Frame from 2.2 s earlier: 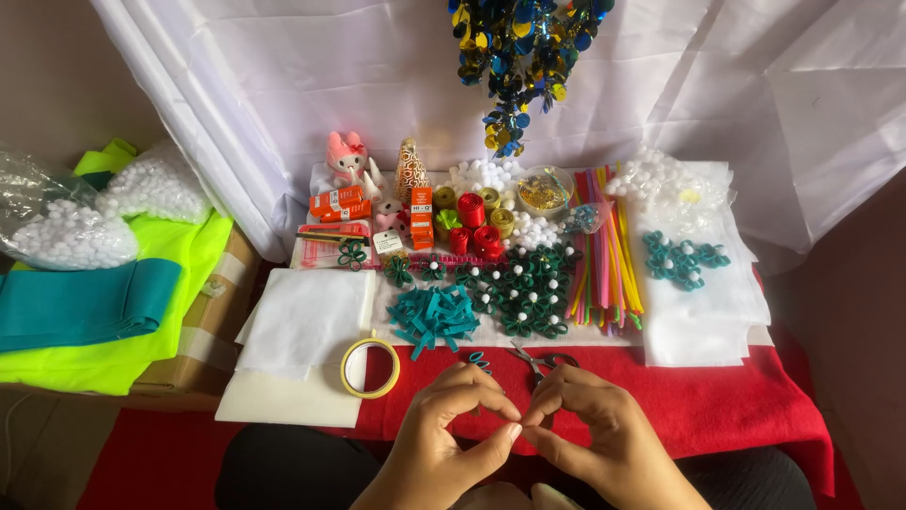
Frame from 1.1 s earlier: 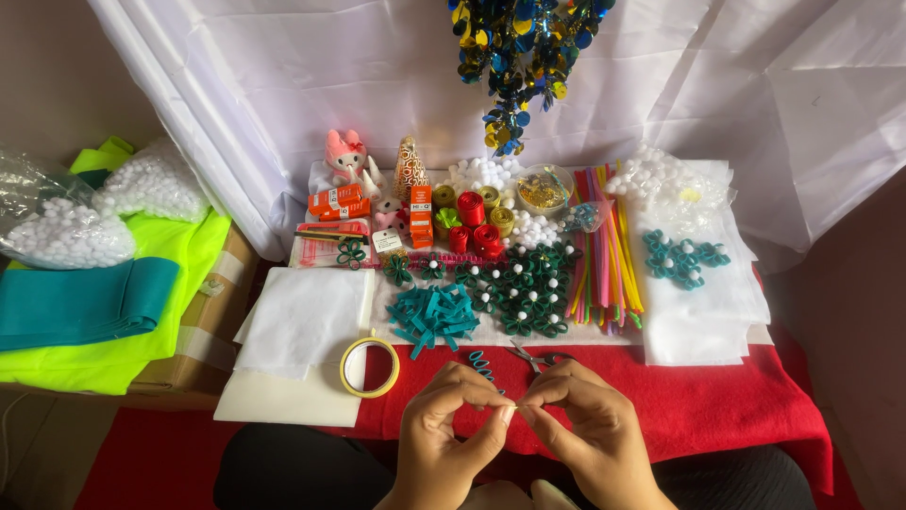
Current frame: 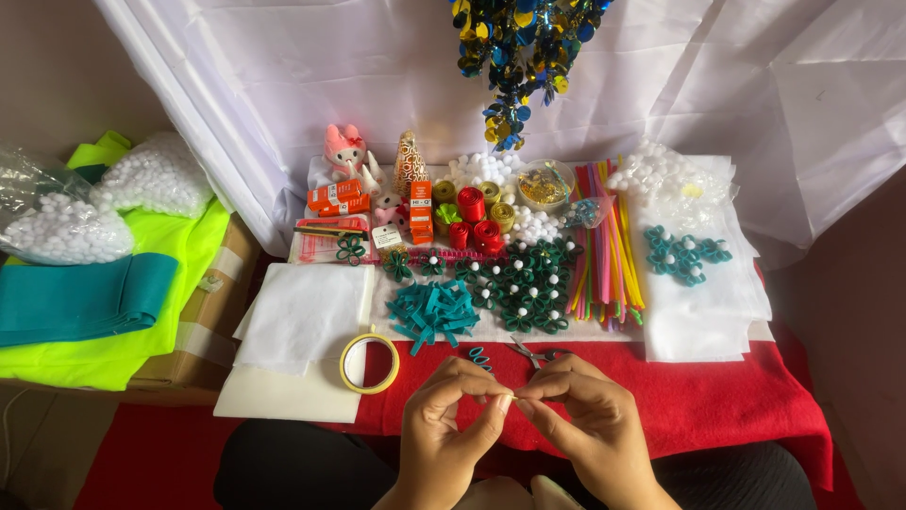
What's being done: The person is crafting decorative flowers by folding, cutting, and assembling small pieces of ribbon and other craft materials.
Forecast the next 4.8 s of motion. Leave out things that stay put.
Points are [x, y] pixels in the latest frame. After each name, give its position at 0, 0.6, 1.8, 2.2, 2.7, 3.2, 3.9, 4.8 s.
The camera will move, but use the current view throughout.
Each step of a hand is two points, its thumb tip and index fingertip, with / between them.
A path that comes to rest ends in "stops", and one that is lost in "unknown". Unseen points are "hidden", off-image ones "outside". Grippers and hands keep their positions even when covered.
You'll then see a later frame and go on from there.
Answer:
teal ribbon loop: hidden [486, 376] [494, 410] [502, 417] [504, 417] [505, 415] [504, 416] [480, 390]
tiny piece of double-sided tape: [514, 398] [527, 380] [516, 428] [509, 420] hidden hidden hidden [484, 394]
left hand: [507, 407]/[508, 400] [504, 380]/[506, 374] [498, 422]/[501, 407] [498, 427]/[504, 415] [501, 428]/[506, 413] [499, 428]/[505, 414] [501, 425]/[499, 413] [475, 403]/[477, 391]
right hand: [526, 411]/[522, 408] [540, 393]/[536, 391] [531, 442]/[529, 433] [525, 438]/[521, 425] [527, 436]/[525, 422] [524, 434]/[524, 421] [520, 429]/[518, 421] [495, 373]/[493, 366]

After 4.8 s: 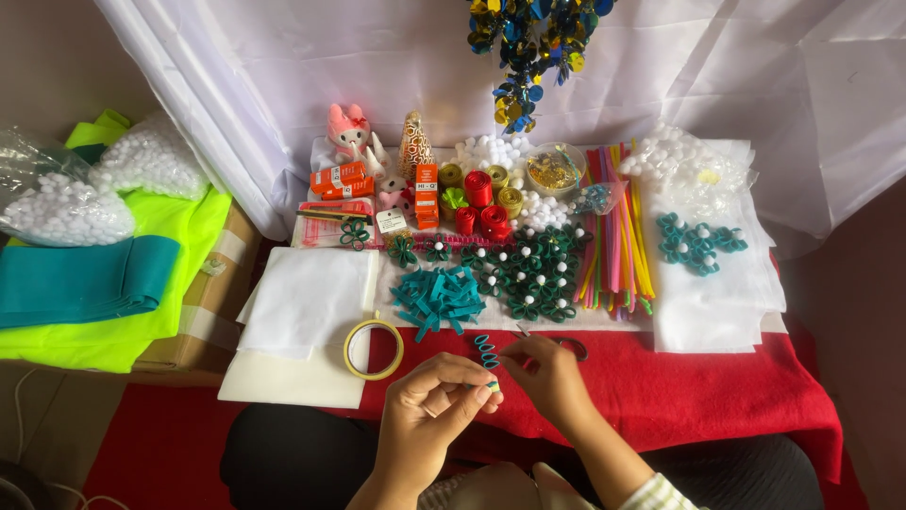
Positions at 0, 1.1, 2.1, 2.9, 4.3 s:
teal ribbon loop: [491, 384] [487, 375] [520, 413] [524, 416] [524, 419]
teal ribbon loop: [491, 364] [504, 355] [523, 435] [520, 433] [527, 421]
tiny piece of double-sided tape: [495, 388] [491, 378] [526, 409] hidden hidden
left hand: [486, 397]/[488, 384] [479, 386]/[483, 374] [509, 433]/[518, 407] [509, 431]/[521, 407] [512, 432]/[516, 420]
right hand: [505, 365]/[503, 357] [512, 366]/[518, 361] [543, 433]/[567, 418] [539, 432]/[562, 414] [527, 434]/[527, 421]

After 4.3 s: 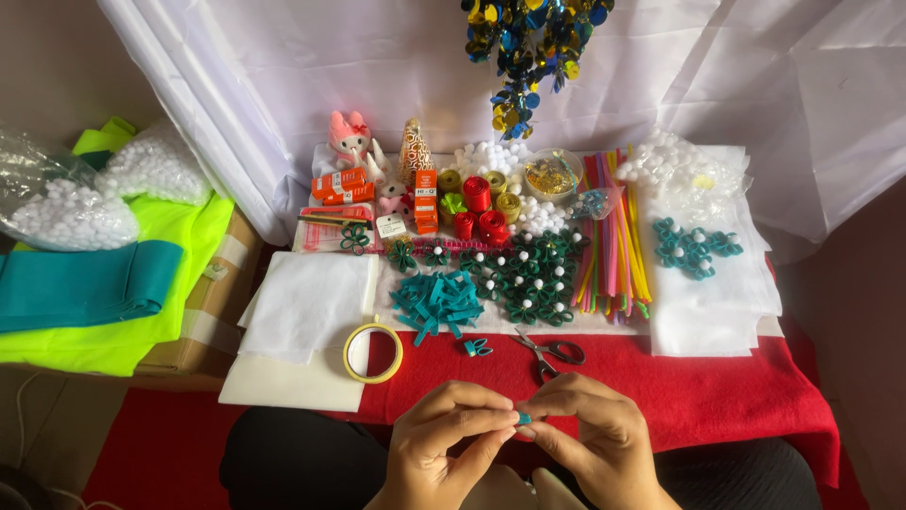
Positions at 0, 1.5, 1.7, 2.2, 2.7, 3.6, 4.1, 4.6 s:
yellow tape roll: [372, 353] [377, 350] [393, 355] [461, 439] [495, 468] [508, 483] stops
black-handled scissors: [545, 354] [577, 366] [582, 376] [589, 422] [599, 457] [594, 462] stops
teal ribbon loop: [521, 419] [491, 365] stops
teal ribbon loop: [524, 421] [492, 371] stops
left hand: [509, 433]/[513, 421] [398, 370]/[371, 313] [414, 373]/[381, 319] [460, 474]/[461, 392] [482, 503]/[507, 424] [490, 509]/[525, 438] stops
right hand: [524, 435]/[524, 422] [583, 388]/[594, 374] [596, 392]/[587, 385] [591, 456]/[580, 423] [610, 492]/[616, 488] [616, 497]/[633, 494] stops

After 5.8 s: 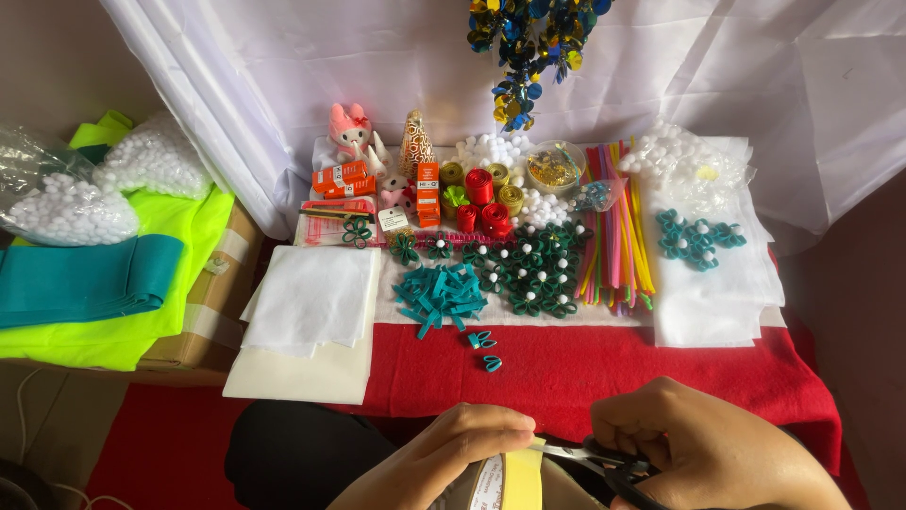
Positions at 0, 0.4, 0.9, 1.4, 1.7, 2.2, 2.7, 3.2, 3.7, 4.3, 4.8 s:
yellow tape roll: [510, 480] [509, 482] [509, 481] [510, 482] [511, 483] [511, 486] [402, 348] [378, 356] stops
black-handled scissors: [592, 456] [591, 456] [591, 455] [595, 454] [595, 453] [598, 447] [573, 383] [580, 381] [595, 389] [590, 390] [590, 401]
left hand: outside/[526, 446] outside/[528, 446] outside/[528, 444] outside/[526, 449] [490, 508]/[522, 443] outside/[519, 448] [420, 377]/[395, 292] [437, 363]/[415, 304] [502, 434]/[502, 355] [508, 438]/[508, 366] [510, 411]/[512, 406]
right hand: [611, 509]/[634, 490] [615, 503]/[633, 491] [606, 509]/[635, 489] [599, 509]/[640, 483] [614, 506]/[639, 485] [605, 495]/[626, 476] [585, 419]/[583, 377] [566, 410]/[567, 379] [552, 407]/[566, 382] [550, 398]/[562, 382] [545, 417]/[561, 395]

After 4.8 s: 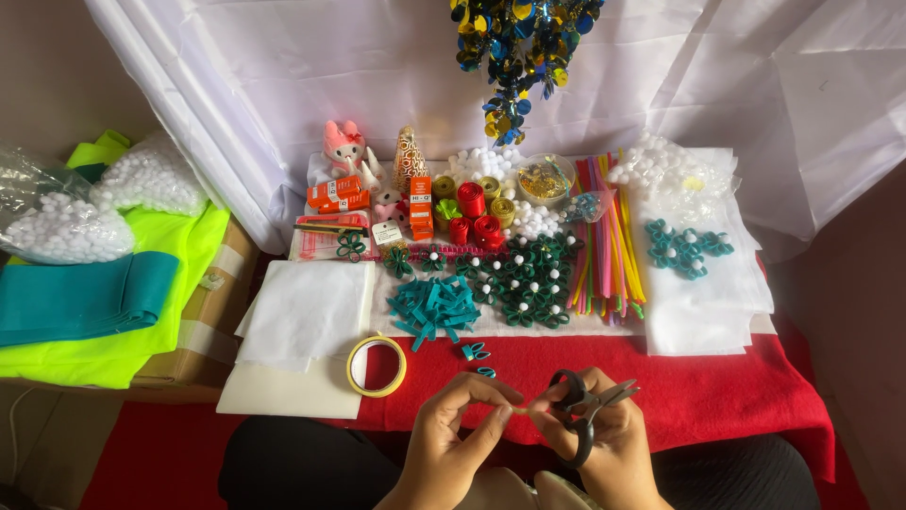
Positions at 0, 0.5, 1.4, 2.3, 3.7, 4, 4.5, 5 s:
black-handled scissors: [583, 408] [527, 438] [523, 441] [520, 435] [538, 348] stops
narrow yellow tape strip: [520, 411] [496, 378] [507, 385] [501, 381] [490, 374] [498, 379] [498, 379] [491, 386]
left hand: [504, 419]/[506, 413] [487, 398]/[491, 385] [495, 404]/[499, 392] [492, 400]/[496, 389] [473, 395]/[488, 378] [481, 408]/[495, 383] [488, 409]/[492, 382] [489, 401]/[486, 386]
right hand: [540, 424]/[555, 403] [514, 479]/[513, 452] [509, 477]/[518, 468] [505, 467]/[517, 462] [530, 381]/[528, 380] [516, 395]/[507, 382] [515, 407]/[504, 386] [515, 430]/[495, 393]

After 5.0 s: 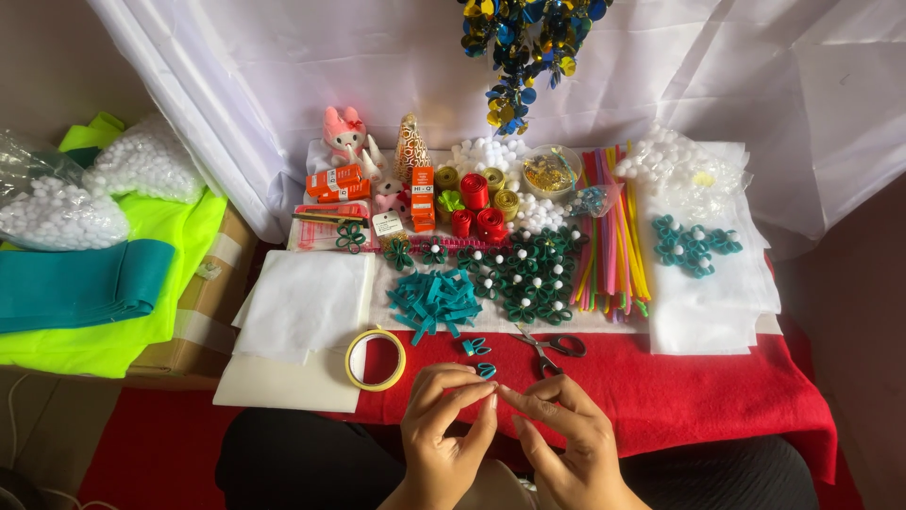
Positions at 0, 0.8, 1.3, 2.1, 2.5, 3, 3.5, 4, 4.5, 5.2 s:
teal ribbon loop: [486, 367] [486, 367] [486, 367] [486, 367] [486, 367] [486, 367] [486, 367] [495, 369] [482, 361] [505, 406]
teal ribbon loop: [487, 373] [487, 373] [487, 373] [487, 373] [487, 373] [487, 373] [487, 373] [497, 372] [487, 364] [511, 411]
narrow yellow tape strip: [498, 387] [500, 399] [502, 399] [506, 405] [506, 402] [509, 390] [516, 383] [519, 388] [528, 391] [519, 410]
left hand: [496, 402]/[494, 388] [499, 412]/[499, 397] [500, 412]/[498, 399] [499, 413]/[499, 413] [496, 407]/[499, 407] [503, 401]/[503, 396] [507, 377]/[501, 356] [491, 374]/[500, 358] [490, 375]/[490, 356] [507, 418]/[514, 395]
right hand: [523, 431]/[503, 394] [516, 414]/[507, 405] [516, 411]/[511, 409] [522, 417]/[518, 415] [524, 415]/[520, 410] [521, 401]/[517, 401] [529, 394]/[526, 389] [532, 398]/[530, 393] [541, 400]/[539, 398] [535, 427]/[531, 409]

